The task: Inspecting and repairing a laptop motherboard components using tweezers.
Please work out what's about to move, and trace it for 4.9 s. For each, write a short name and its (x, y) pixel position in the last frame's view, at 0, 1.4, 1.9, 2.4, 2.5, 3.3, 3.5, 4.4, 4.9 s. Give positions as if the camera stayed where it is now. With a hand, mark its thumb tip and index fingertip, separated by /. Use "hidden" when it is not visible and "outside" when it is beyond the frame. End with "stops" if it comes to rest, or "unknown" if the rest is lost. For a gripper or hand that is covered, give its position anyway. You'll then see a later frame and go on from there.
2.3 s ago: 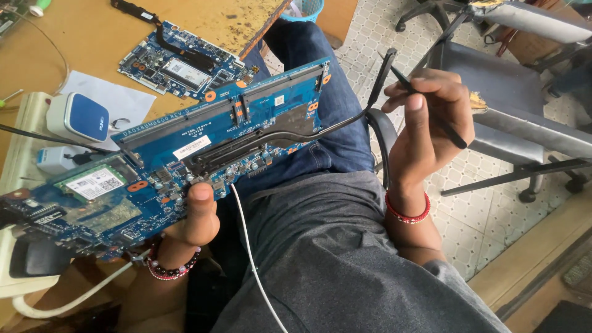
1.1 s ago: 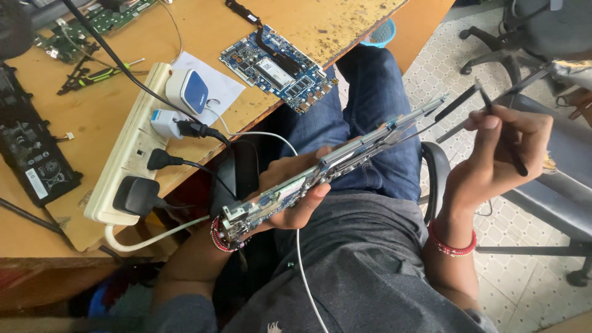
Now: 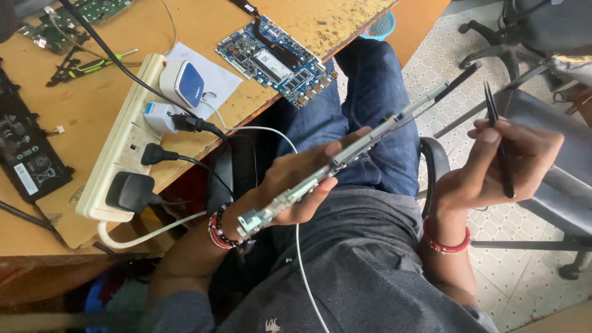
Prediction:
large blue laptop motherboard with heat pipe: (338, 162) (338, 164) (331, 142) (323, 121) (327, 118) (341, 131) (342, 130) (344, 128) (350, 136)
black tweezers: (500, 141) (474, 139) (462, 142) (449, 142) (450, 141) (460, 139) (462, 140) (364, 195) (331, 203)
left hand: (336, 177)/(345, 145) (330, 183)/(334, 177) (323, 172)/(334, 162) (341, 176)/(353, 132) (347, 181)/(362, 134) (353, 190)/(352, 114) (356, 186)/(352, 113) (313, 102)/(331, 105) (316, 129)/(338, 122)
right hand: (498, 128)/(497, 132) (482, 119)/(467, 133) (466, 126)/(457, 137) (437, 132)/(438, 127) (433, 127)/(438, 130) (445, 134)/(450, 130) (448, 131)/(449, 135) (381, 214)/(390, 185) (336, 219)/(338, 206)

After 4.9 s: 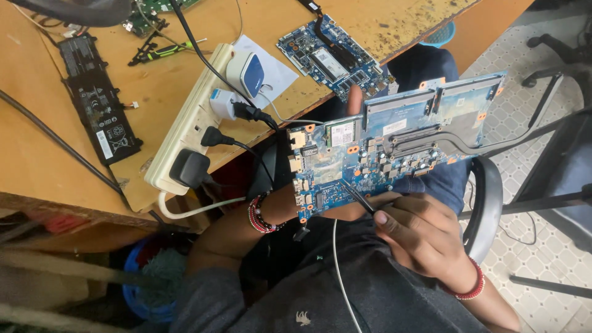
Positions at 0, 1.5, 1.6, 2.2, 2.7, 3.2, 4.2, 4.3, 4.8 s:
large blue laptop motherboard with heat pipe: (393, 145) (410, 175) (416, 174) (383, 150) (364, 147) (376, 150) (378, 150) (378, 149) (377, 158)
black tweezers: (372, 211) (411, 201) (416, 200) (408, 143) (364, 162) (365, 164) (363, 163) (364, 163) (372, 224)
left hand: (358, 134)/(383, 130) (393, 210)/(409, 198) (396, 211)/(414, 167) (382, 199)/(374, 119) (361, 201)/(353, 95) (365, 208)/(385, 152) (372, 206)/(394, 165) (371, 206)/(395, 175) (360, 102)/(405, 111)
right hand: (374, 227)/(380, 215) (417, 216)/(415, 212) (435, 214)/(430, 205) (415, 146)/(405, 146) (375, 169)/(362, 150) (375, 172)/(359, 150) (393, 177)/(365, 152) (390, 178)/(367, 152) (373, 195)/(356, 163)

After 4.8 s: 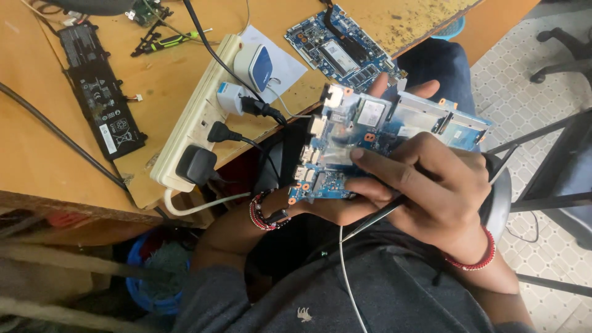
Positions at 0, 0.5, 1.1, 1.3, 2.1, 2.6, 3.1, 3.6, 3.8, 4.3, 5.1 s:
black tweezers: (381, 215) (374, 217) (394, 219) (399, 216) (403, 213) (380, 230) (378, 213) (371, 227) (371, 221) (381, 212) (419, 201)
left hand: (371, 85)/(423, 93) (390, 96)/(435, 108) (385, 129)/(411, 140) (375, 128)/(404, 139) (300, 141)/(320, 130) (351, 144)/(377, 87) (375, 181)/(385, 74) (346, 155)/(369, 64) (350, 156)/(386, 72) (363, 125)/(384, 79) (388, 201)/(367, 98)
right hand: (382, 185)/(366, 151) (358, 164)/(365, 151) (376, 139)/(385, 140) (382, 136)/(388, 137) (380, 140)/(389, 136) (366, 180)/(343, 164) (383, 159)/(348, 134) (367, 172)/(339, 154) (368, 166)/(338, 145) (375, 170)/(347, 137) (396, 161)/(420, 131)

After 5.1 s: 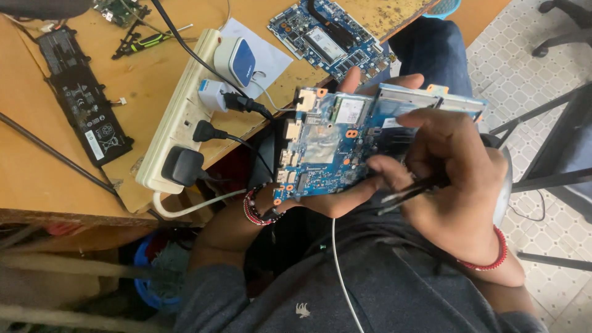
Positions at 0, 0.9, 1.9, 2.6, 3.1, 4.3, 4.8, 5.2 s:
large blue laptop motherboard with heat pipe: (375, 141) (346, 119) (351, 123) (358, 123) (368, 133) (363, 141) stops
black tweezers: (414, 191) (340, 211) (341, 201) (339, 204) (337, 205) (372, 171) (371, 166) (370, 164)
left hand: (382, 193)/(352, 87) (296, 102)/(328, 70) (304, 99)/(342, 62) (308, 97)/(347, 64) (313, 74)/(368, 76) (303, 90)/(362, 79) (295, 92)/(360, 80) (306, 89)/(367, 79)
right hand: (390, 152)/(413, 119) (335, 215)/(344, 195) (340, 206)/(343, 192) (338, 209)/(340, 195) (332, 214)/(340, 194) (372, 174)/(388, 155) (367, 172)/(380, 150) (367, 171)/(381, 148)

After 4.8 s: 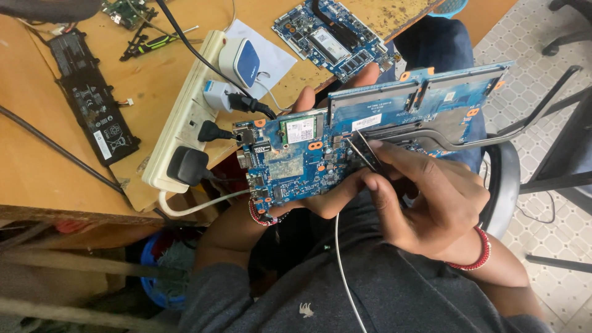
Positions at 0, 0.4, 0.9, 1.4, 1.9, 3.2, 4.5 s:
large blue laptop motherboard with heat pipe: (367, 139) (369, 139) (362, 137) (352, 127) (343, 106) (393, 99) (382, 129)
black tweezers: (375, 164) (374, 162) (374, 158) (379, 165) (392, 198) (472, 142) (492, 161)
left hand: (299, 90)/(365, 77) (309, 86)/(371, 76) (303, 91)/(364, 75) (323, 158)/(339, 67) (359, 178)/(349, 95) (355, 130)/(357, 102) (338, 134)/(345, 118)
right hand: (370, 170)/(385, 148) (370, 169)/(385, 146) (372, 167)/(385, 144) (373, 174)/(388, 152) (387, 163)/(368, 130) (431, 123)/(451, 116) (440, 147)/(473, 111)

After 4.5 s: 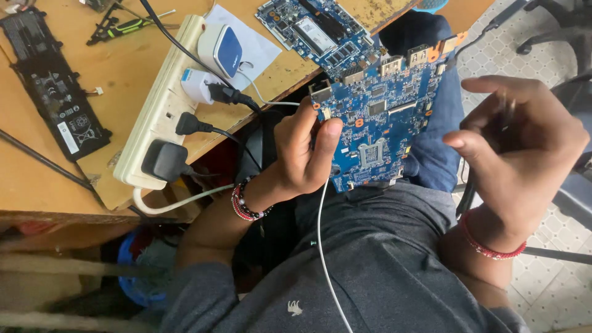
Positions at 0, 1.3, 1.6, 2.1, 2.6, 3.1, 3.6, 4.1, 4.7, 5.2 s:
black tweezers: (490, 148) (412, 145) (366, 140) (355, 129) stops
left hand: (335, 120)/(342, 104) (340, 123)/(342, 94) (340, 125)/(341, 93) (344, 122)/(347, 92) stops
right hand: (440, 134)/(472, 98) (424, 149)/(407, 107) (367, 144)/(371, 123) (364, 137)/(361, 120) (366, 133)/(364, 120) (363, 133)/(360, 117) (363, 129)/(361, 117) (359, 126)/(358, 115) (363, 131)/(359, 116) (363, 131)/(358, 118)

